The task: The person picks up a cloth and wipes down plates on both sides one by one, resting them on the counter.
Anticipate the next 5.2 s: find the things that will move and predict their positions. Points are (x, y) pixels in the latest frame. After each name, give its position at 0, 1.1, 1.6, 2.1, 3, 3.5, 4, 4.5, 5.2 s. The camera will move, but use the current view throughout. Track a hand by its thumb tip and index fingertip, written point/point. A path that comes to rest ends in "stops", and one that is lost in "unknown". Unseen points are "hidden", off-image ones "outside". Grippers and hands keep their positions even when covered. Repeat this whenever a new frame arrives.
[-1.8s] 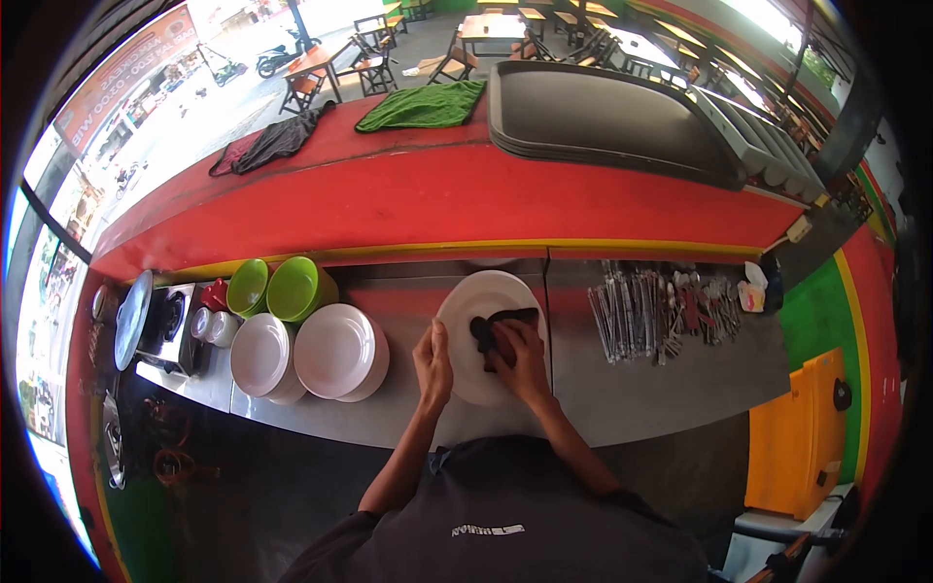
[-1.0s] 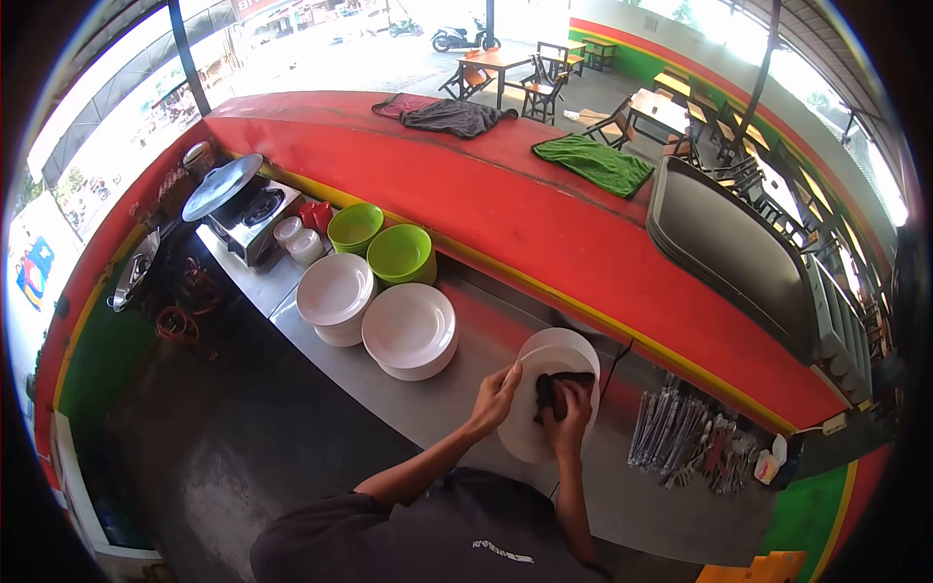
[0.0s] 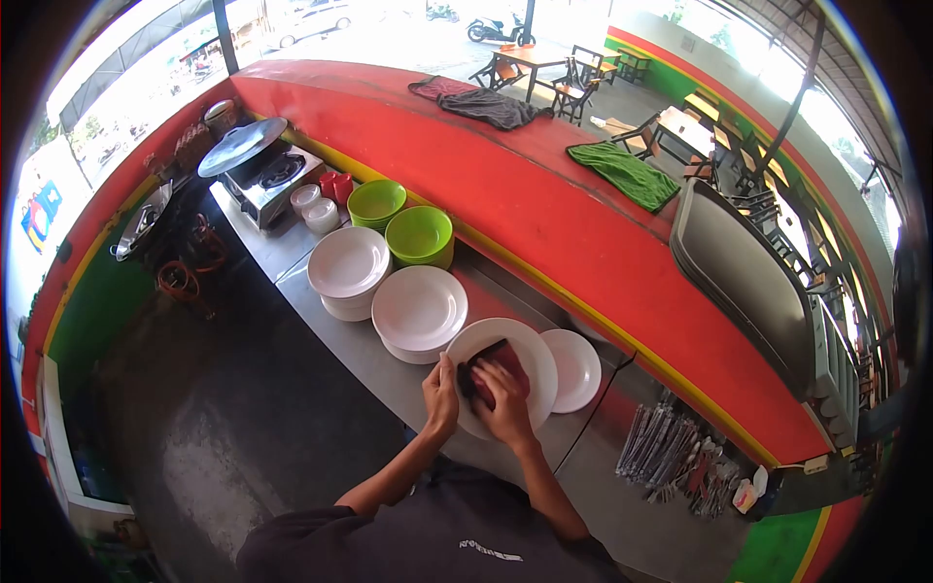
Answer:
white plate: (499, 377) (498, 366) (553, 383) (564, 415) (557, 414) (575, 396) (559, 421) (577, 401) (557, 428)
dark maroon cloth: (491, 373) (504, 374) (582, 379) (595, 391) (593, 405) (604, 397) (593, 405) (605, 393) (587, 406)
left hand: (442, 355)/(461, 356) (443, 343)/(462, 347) (520, 346)/(528, 356) (567, 370)/(562, 374) (566, 381)/(560, 376) (561, 363)/(552, 374) (573, 384)/(565, 384) (561, 371)/(549, 387) (564, 389)/(557, 392)
right hand: (477, 399)/(476, 368) (491, 398)/(502, 370) (571, 391)/(609, 372) (586, 399)/(627, 376) (589, 403)/(611, 389) (603, 395)/(623, 391) (591, 404)/(612, 387) (601, 391)/(627, 386) (577, 408)/(601, 385)

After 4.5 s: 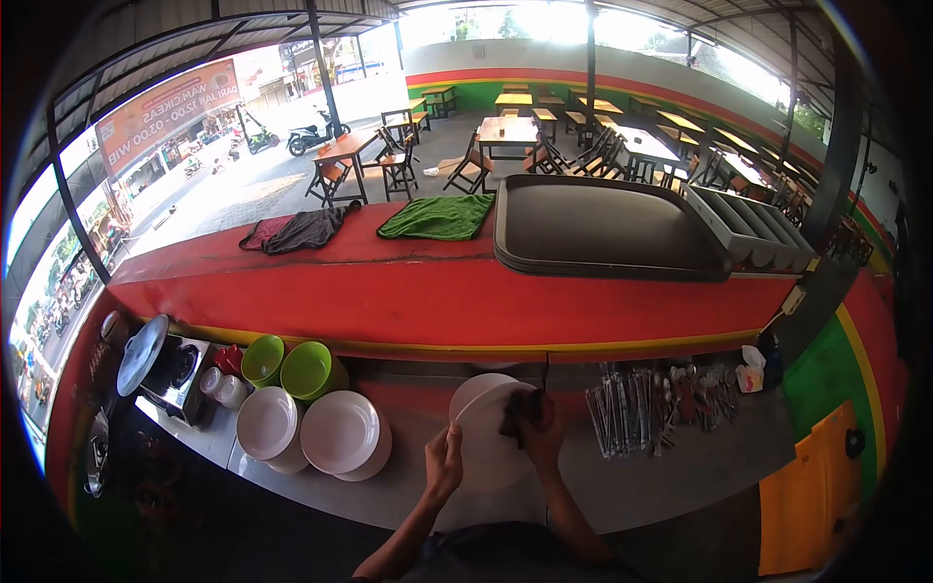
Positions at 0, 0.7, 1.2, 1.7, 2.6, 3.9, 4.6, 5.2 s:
white plate: (494, 436) (493, 467) (495, 429) (493, 468) (481, 417) (493, 452) (497, 427) (499, 451)
dark maroon cloth: (520, 412) (507, 434) (526, 412) (508, 432) (461, 446) (560, 416) (579, 406) (491, 432)
left hand: (454, 423)/(460, 440) (472, 434)/(475, 438) (441, 425)/(455, 439) (475, 436)/(482, 428) (423, 410)/(450, 406) (435, 427)/(459, 416) (441, 422)/(458, 436) (475, 429)/(470, 447)
right hand: (515, 413)/(538, 394) (500, 441)/(507, 411) (521, 411)/(545, 393) (501, 437)/(511, 405) (452, 478)/(465, 427) (582, 413)/(558, 394) (606, 417)/(592, 396) (491, 439)/(497, 402)

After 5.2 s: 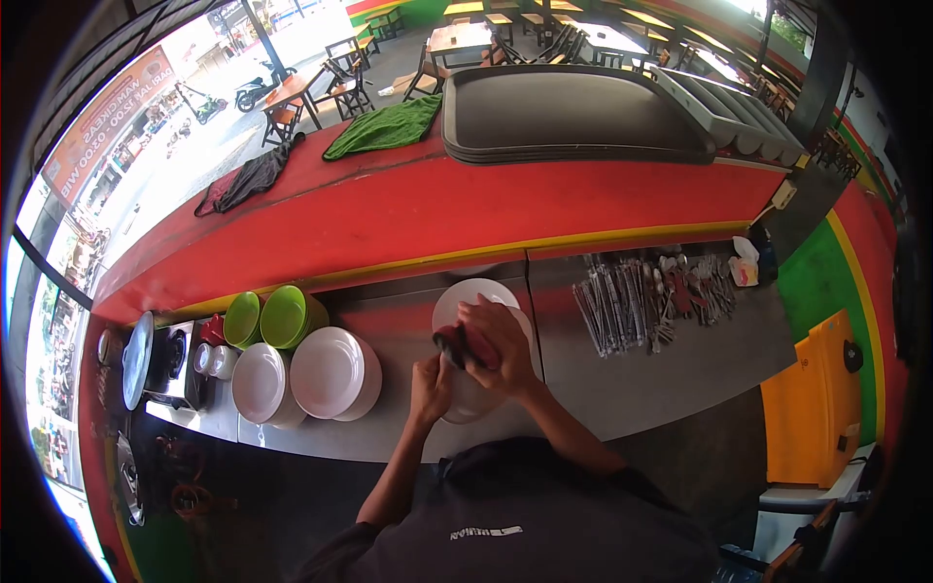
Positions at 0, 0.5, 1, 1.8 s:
white plate: (481, 364) (474, 344) (480, 353) (477, 362)
dark maroon cloth: (466, 345) (532, 319) (542, 300) (503, 314)
left hand: (450, 344)/(451, 364) (421, 349)/(435, 373) (411, 336)/(452, 340) (427, 337)/(443, 356)
right hand: (468, 353)/(467, 310) (538, 318)/(528, 308) (546, 299)/(538, 292) (504, 325)/(509, 296)

